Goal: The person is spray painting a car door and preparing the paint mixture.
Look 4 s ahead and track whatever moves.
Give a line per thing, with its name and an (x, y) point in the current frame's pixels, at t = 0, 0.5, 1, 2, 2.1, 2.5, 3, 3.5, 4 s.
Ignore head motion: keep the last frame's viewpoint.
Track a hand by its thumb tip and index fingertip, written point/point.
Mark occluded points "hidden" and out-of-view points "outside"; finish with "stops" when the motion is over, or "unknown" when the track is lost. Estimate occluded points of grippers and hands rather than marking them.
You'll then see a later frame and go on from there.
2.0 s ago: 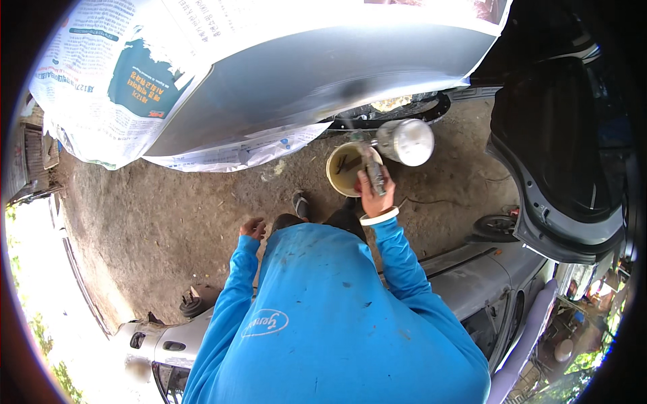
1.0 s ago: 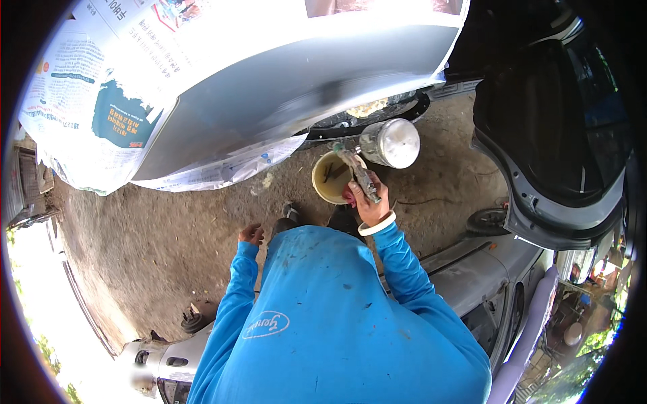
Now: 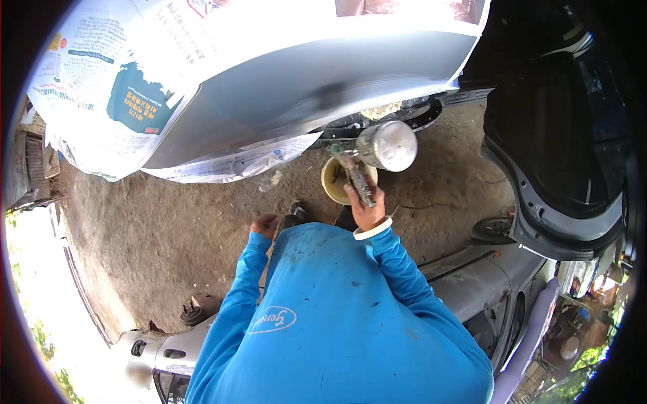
paint spray gun with metal cup: (361, 165) (359, 171) (358, 172) (448, 146) (440, 144) (466, 123) (464, 122) (465, 118) (421, 139)
round metal spray cup lid: (396, 145) (397, 158) (399, 158) (488, 135) (478, 132) (501, 115) (495, 111) (491, 115) (445, 122)
left hand: (277, 220)/(277, 215) (362, 210)/(374, 200) (365, 214)/(369, 208) (295, 215)/(295, 208) (297, 214)/(297, 208) (312, 215)/(312, 209) (323, 219)/(323, 211) (321, 225)/(320, 219) (323, 220)/(322, 213)
right hand: (348, 187)/(354, 177) (354, 210)/(357, 188) (356, 209)/(358, 189) (428, 154)/(425, 159) (424, 156)/(422, 160) (452, 135)/(449, 139) (454, 130)/(450, 130) (454, 123)/(451, 125) (413, 153)/(415, 150)

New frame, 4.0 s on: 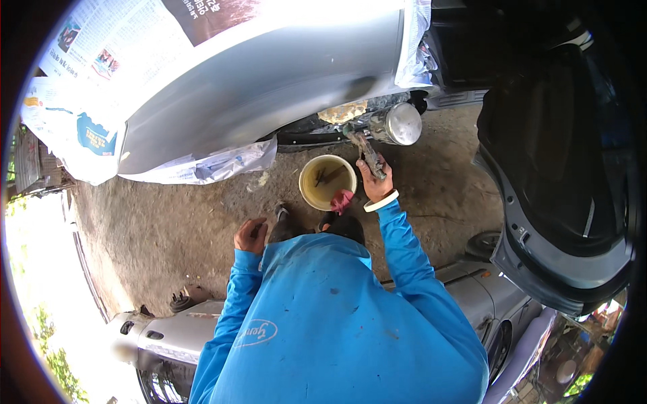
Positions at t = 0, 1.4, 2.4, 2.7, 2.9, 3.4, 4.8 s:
paint spray gun with metal cup: (373, 144) (283, 175) (281, 178) (313, 157) (364, 144) (365, 154) (405, 245)
round metal spray cup lid: (404, 123) (311, 160) (318, 159) (354, 133) (414, 129) (408, 135) (426, 269)
left hand: (264, 226)/(264, 220) (197, 223)/(197, 218) (206, 230)/(205, 226) (207, 230)/(207, 227) (209, 232)/(209, 228) (232, 232)/(232, 229) (293, 190)/(295, 185)
right hand: (361, 160)/(367, 157) (269, 194)/(276, 188) (265, 196)/(274, 186) (293, 177)/(302, 170) (340, 162)/(345, 163) (340, 175)/(347, 171) (385, 241)/(394, 239)

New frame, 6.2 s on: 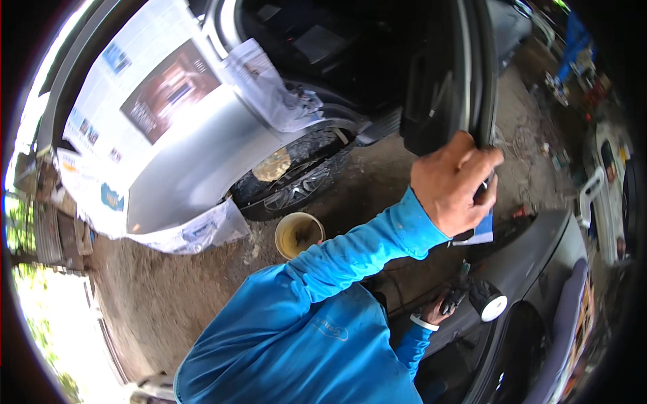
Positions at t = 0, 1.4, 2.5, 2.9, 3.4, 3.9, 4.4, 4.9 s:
paint spray gun with metal cup: (463, 293) (490, 221) (566, 176) (581, 168) (592, 115) (590, 102) (584, 93) (583, 82)
round metal spray cup lid: (493, 308) (526, 232) (593, 182) (600, 171) (603, 103) (599, 94) (595, 88) (592, 81)
silver rear car door: (450, 91) (310, 91) (322, 77) (322, 77) (322, 77) hidden hidden hidden
left hand: (487, 174)/(494, 154) (207, 61)/(203, 49) (532, 189)/(530, 186) (552, 166)/(553, 165) (570, 117)/(571, 116) (573, 102)/(574, 102) (573, 94)/(573, 94) (558, 79)/(559, 81)
right hand: (445, 291)/(447, 289) (473, 229)/(476, 226) (560, 162)/(559, 162) (574, 152)/(572, 155) (585, 100)/(587, 107) (584, 89)/(585, 94) (577, 84)/(577, 83) (577, 79)/(578, 81)

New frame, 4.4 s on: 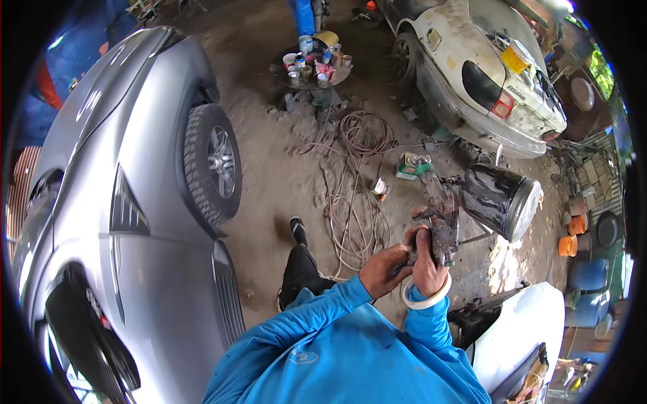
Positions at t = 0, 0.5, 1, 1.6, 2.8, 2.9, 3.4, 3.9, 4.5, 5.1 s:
paint spray gun with metal cup: (453, 209) (398, 67) (321, 68) (311, 96) (337, 121) (336, 122) (331, 124) (346, 130) (349, 138) (352, 144)
round metal spray cup lid: (526, 210) (437, 33) (330, 55) (314, 93) (350, 77) (346, 76) (340, 77) stops
rectangular green and white thinner can: (412, 166) (412, 166) (412, 166) (412, 166) (412, 166) (412, 166) (412, 166) (414, 170) (404, 152) (368, 135)
left hand: (411, 271)/(409, 257) (321, 150)/(327, 142) (302, 79)/(296, 75) (312, 91)/(311, 90) (330, 122)/(332, 117) (330, 122)/(332, 118) (330, 123)/(331, 121) (342, 129)/(341, 125) (343, 140)/(344, 135) (346, 146)/(348, 138)
right hand: (419, 230)/(417, 227) (377, 88)/(380, 83) (313, 80)/(316, 64) (320, 95)/(329, 87) (352, 78)/(355, 78) (345, 78)/(353, 77) (351, 92)/(365, 84) (410, 163)/(424, 176) (412, 158)/(414, 150) (378, 137)/(370, 134)

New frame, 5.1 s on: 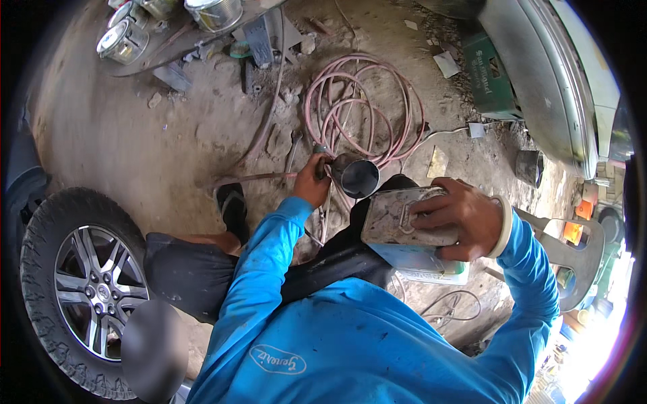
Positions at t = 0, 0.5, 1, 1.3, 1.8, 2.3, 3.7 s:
paint spray gun with metal cup: (344, 173) (340, 175) (339, 175) (339, 177) (330, 181) (307, 135) (309, 93)
rectangular green and white thinner can: (417, 230) (409, 229) (408, 228) (409, 231) (423, 225) (473, 194) (465, 213)
left hand: (326, 177)/(330, 158) (324, 181)/(326, 163) (322, 181)/(323, 159) (323, 182)/(324, 159) (314, 181)/(320, 164) (294, 153)/(296, 133) (291, 159)/(285, 121)
right hand: (450, 253)/(423, 223) (433, 233)/(403, 205) (426, 230)/(399, 203) (424, 229)/(399, 203) (466, 257)/(446, 222) (489, 210)/(502, 196) (295, 135)/(300, 106)

